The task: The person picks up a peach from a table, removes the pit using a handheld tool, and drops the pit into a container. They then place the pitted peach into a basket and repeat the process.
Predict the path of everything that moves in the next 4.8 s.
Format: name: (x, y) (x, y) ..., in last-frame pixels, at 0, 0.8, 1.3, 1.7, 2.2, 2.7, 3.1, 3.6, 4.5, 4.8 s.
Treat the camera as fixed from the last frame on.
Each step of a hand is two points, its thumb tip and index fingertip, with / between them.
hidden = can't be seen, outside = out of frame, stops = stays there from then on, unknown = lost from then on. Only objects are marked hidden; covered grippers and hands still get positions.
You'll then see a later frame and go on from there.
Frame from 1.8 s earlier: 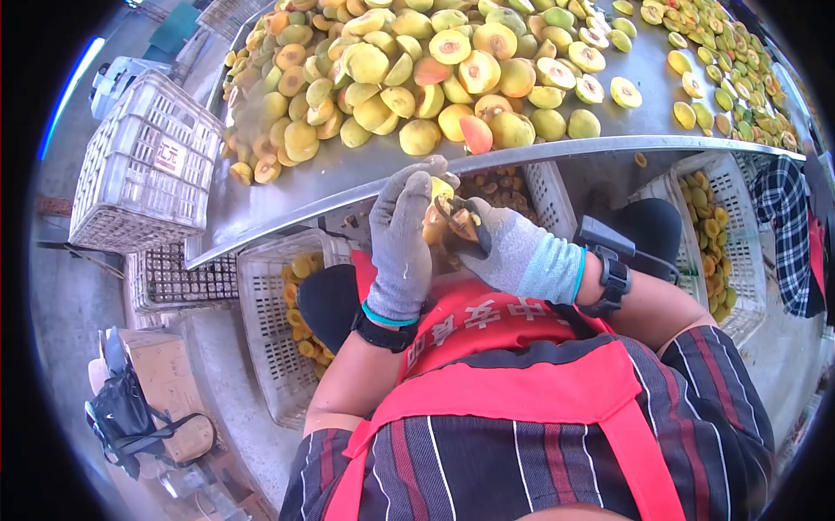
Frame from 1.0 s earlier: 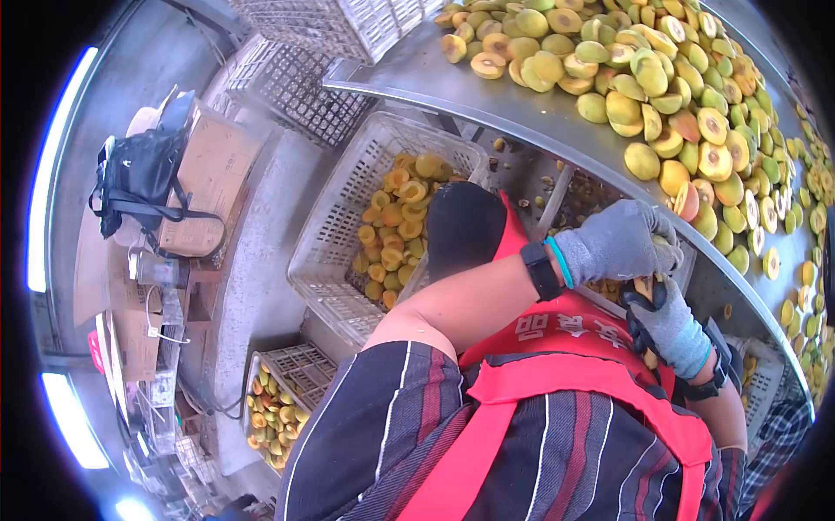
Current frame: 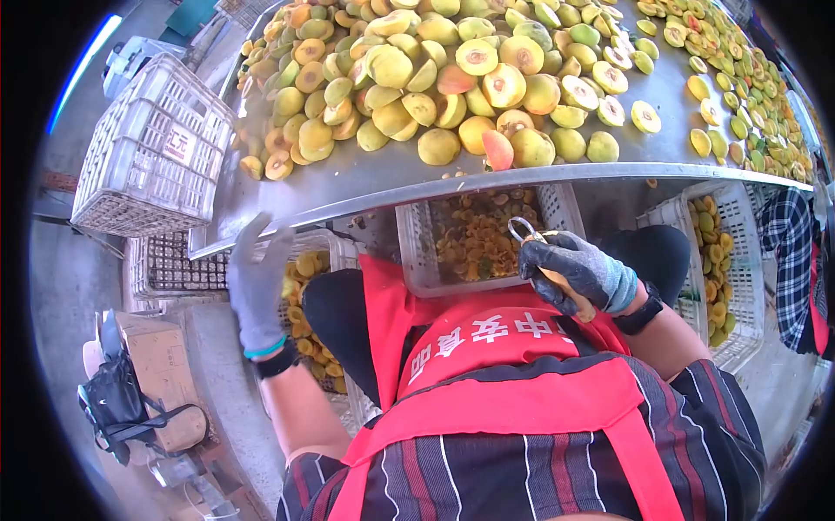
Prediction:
wooden-handled pitting tool: (553, 271) (524, 219) (490, 225) (501, 272) (518, 286) (509, 288) (537, 256) (528, 275) (487, 223) (483, 247)
yellow peach half: (438, 146) (425, 175) (453, 202) (461, 225) (476, 226) (468, 222) (440, 229) hidden hidden hidden
yellow peach half: hidden (400, 147) (400, 147) (400, 147) (400, 147) (400, 147) (400, 147) (400, 147) (448, 203) (465, 219)
peach pit with flesh: hidden hidden hidden hidden hidden (474, 231) (496, 200) hidden hidden hidden
left hand: (283, 230)/(270, 220) (375, 148)/(450, 146) (427, 183)/(453, 169) (459, 197)/(480, 198) (476, 201)/(489, 197) (454, 202)/(475, 182) (404, 211)/(438, 188) (335, 180)/(324, 154) (406, 183)/(453, 164) (437, 191)/(465, 183)
right hand: (525, 250)/(526, 276) (498, 226)/(504, 230) (464, 233)/(473, 211) (468, 287)/(474, 278) (477, 289)/(499, 300) (471, 277)/(477, 294) (520, 226)/(511, 260) (502, 267)/(505, 284) (465, 239)/(473, 206) (460, 277)/(456, 242)

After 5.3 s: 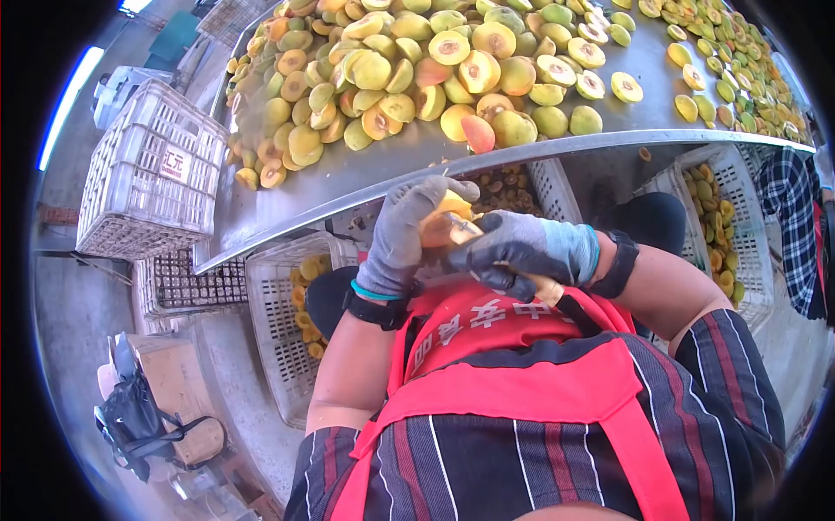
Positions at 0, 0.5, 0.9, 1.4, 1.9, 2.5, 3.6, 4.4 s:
wooden-handled pitting tool: (493, 254) (482, 251) (496, 251) (487, 249) (506, 240) (543, 234) (473, 217) (500, 250)
yellow peach half: (445, 216) (446, 196) (455, 190) (442, 191) (323, 217) hidden hidden hidden
red-blushed peach half: (478, 133) (478, 133) (478, 133) (478, 133) (478, 133) (476, 124) (433, 191) (453, 185)
peach pit with flesh: hidden hidden (452, 202) (437, 206) (474, 206) hidden hidden hidden
left hand: (439, 184)/(469, 195) (452, 176)/(464, 166) (428, 166)/(465, 149) (404, 167)/(440, 147) (288, 210)/(313, 186) (487, 144)/(465, 104) (410, 182)/(435, 155) (419, 158)/(455, 141)
right hand: (468, 278)/(480, 280) (451, 269)/(465, 271) (456, 240)/(481, 264) (451, 243)/(471, 259) (483, 255)/(488, 257) (521, 201)/(526, 242) (448, 214)/(454, 220) (458, 217)/(464, 259)

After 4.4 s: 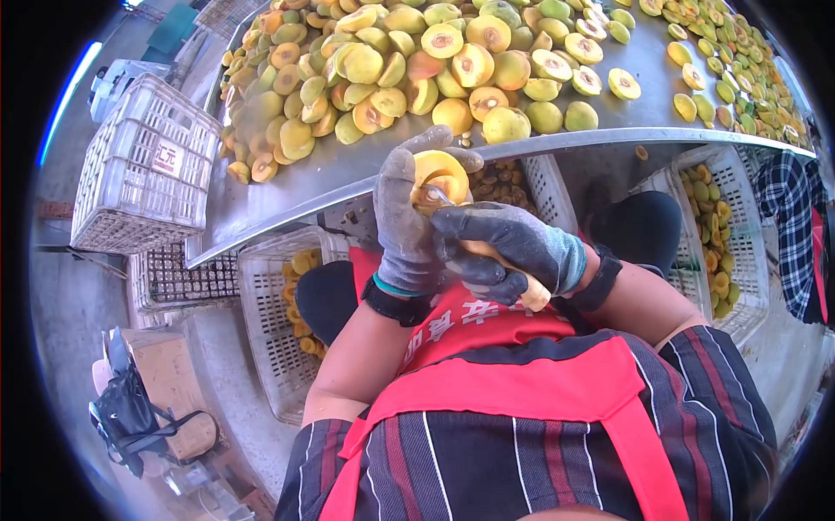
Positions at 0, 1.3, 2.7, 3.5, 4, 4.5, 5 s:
wooden-handled pitting tool: (485, 249) (536, 217) (480, 200) (455, 233) (478, 255) (475, 254) (497, 254)
yellow peach half: (451, 115) (467, 123) (403, 198) (435, 210) (427, 199) (424, 191) (281, 255)
peach pit with flesh: (433, 193) (514, 201) hidden hidden hidden hidden hidden
peach pit with flesh: hidden hidden (414, 194) hidden hidden (435, 202) (478, 219)
left hand: (403, 153)/(443, 135) (465, 135)/(451, 104) (369, 197)/(423, 173) (433, 183)/(452, 184) (446, 176)/(452, 165) (402, 162)/(436, 141) (272, 217)/(261, 208)
right hand: (443, 213)/(448, 257) (515, 225)/(531, 236) (463, 210)/(471, 214) (442, 255)/(455, 237) (436, 250)/(449, 268) (445, 235)/(452, 262) (481, 240)/(492, 260)

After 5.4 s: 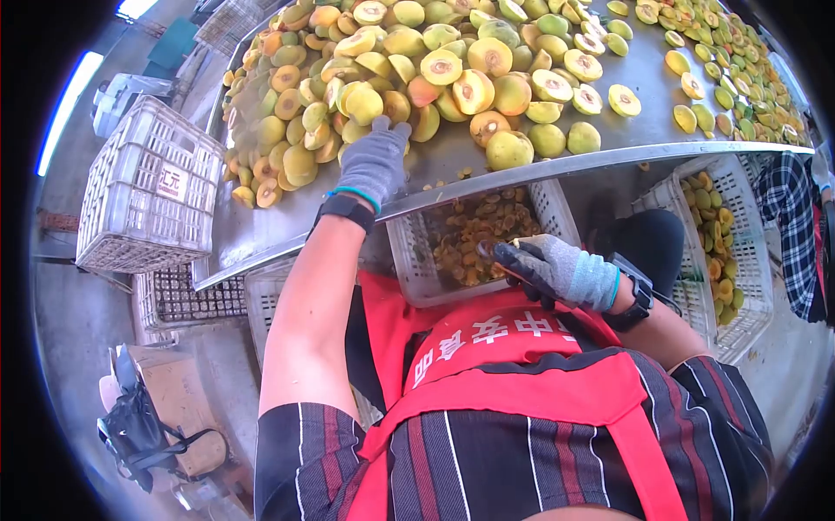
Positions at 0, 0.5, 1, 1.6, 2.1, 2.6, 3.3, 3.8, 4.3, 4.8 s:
wooden-handled pitting tool: (517, 271) (521, 251) (471, 218) (478, 266) (469, 259) (492, 288) (494, 291) (491, 280) (490, 276) (507, 270)
yellow peach half: (399, 143) (359, 149) (432, 211) (443, 234) (452, 241) (454, 244) (455, 229) (447, 221) (283, 261) hidden
yellow peach half: hidden hidden (353, 191) (353, 191) (353, 191) (353, 191) (353, 191) (353, 191) (353, 191) (366, 178)
peach pit with flesh: hidden hidden hidden hidden hidden hidden hidden (444, 235) (458, 248) (471, 235)
left hand: (407, 166)/(401, 132) (334, 143)/(354, 143) (383, 188)/(439, 178) (427, 204)/(450, 199) (451, 210)/(469, 211) (446, 208)/(468, 211) (435, 203)/(446, 193) (418, 199)/(443, 181) (259, 255)/(280, 235) (374, 185)/(353, 176)
right hand: (502, 254)/(518, 280) (504, 246)/(510, 262) (450, 232)/(477, 226) (456, 283)/(463, 284) (455, 278)/(465, 266) (450, 284)/(467, 298) (454, 263)/(466, 291) (465, 242)/(466, 285) (468, 289)/(475, 294) (479, 238)/(493, 276)

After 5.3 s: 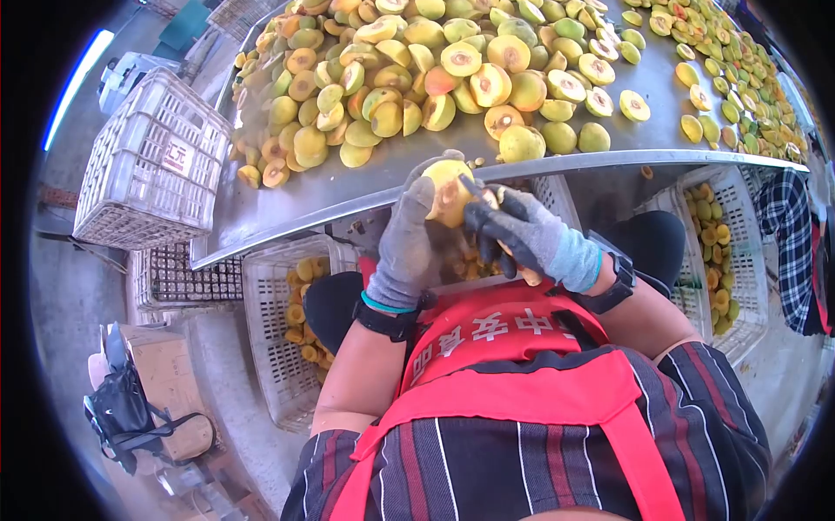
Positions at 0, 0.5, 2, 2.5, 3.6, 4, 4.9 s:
wooden-handled pitting tool: (497, 224) (483, 228) (515, 269) (535, 261) (485, 231) (474, 234) (506, 268)
yellow peach half: (447, 191) (454, 205) (393, 202) hidden hidden hidden hidden
yellow peach half: (386, 119) (386, 119) (386, 119) (389, 113) (448, 208) (468, 215) (472, 217)
peach pit with flesh: (447, 194) hidden (471, 221) (497, 228) hidden hidden hidden
left hand: (422, 176)/(452, 156) (438, 188)/(453, 173) (338, 188)/(390, 170) (394, 134)/(367, 103) (413, 195)/(442, 177) (429, 185)/(456, 182) (459, 188)/(489, 193)
right hand: (471, 209)/(468, 217) (458, 238)/(463, 232) (486, 243)/(497, 280) (518, 217)/(515, 275) (464, 242)/(467, 225) (462, 248)/(462, 236) (469, 258)/(471, 285)

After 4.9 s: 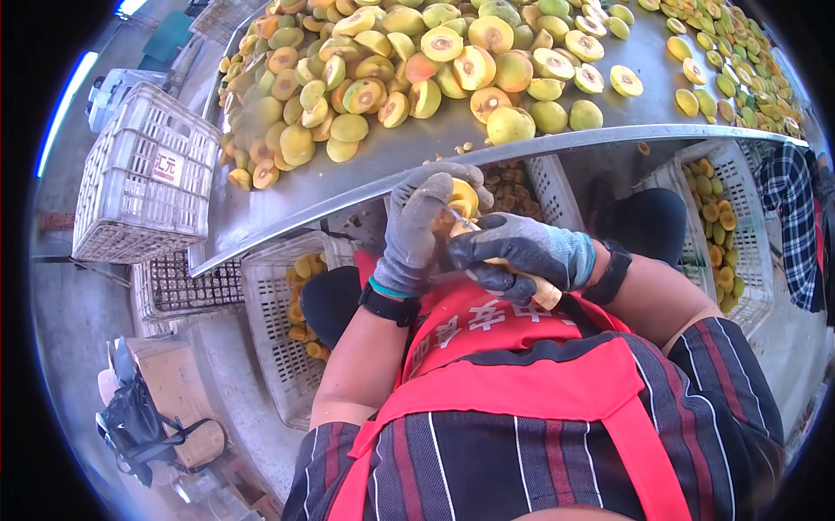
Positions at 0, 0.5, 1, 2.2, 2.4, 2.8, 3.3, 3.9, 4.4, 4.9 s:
wooden-handled pitting tool: (496, 255) (492, 250) (510, 243) (464, 207) (459, 213) (484, 241) (488, 237) (479, 260) (521, 239) (520, 226)
yellow peach half: (455, 204) (321, 213) hidden hidden hidden hidden hidden hidden hidden hidden
yellow peach half: (342, 148) (342, 148) hidden (421, 177) (441, 189) (453, 198) (455, 183) (397, 180) hidden hidden
yellow peach half: (348, 128) (348, 128) (352, 126) (363, 158) (363, 158) (363, 158) (363, 158) (363, 158) (363, 158) (361, 140)
peach pit with flesh: hidden hidden hidden hidden hidden hidden hidden (434, 204) (497, 193) hidden
left hand: (441, 175)/(474, 179) (281, 205)/(322, 179) (358, 139)/(330, 112) (401, 175)/(427, 154) (414, 173)/(440, 167) (446, 172)/(466, 181) (442, 156)/(465, 160) (365, 166)/(436, 145) (279, 228)/(258, 219) (371, 149)/(370, 136)
right hand: (456, 247)/(461, 275) (458, 243)/(473, 272) (480, 255)/(490, 257) (440, 226)/(449, 216) (449, 242)/(455, 221) (452, 255)/(461, 261) (449, 241)/(460, 253) (441, 253)/(457, 273) (497, 198)/(492, 238) (486, 208)/(491, 232)

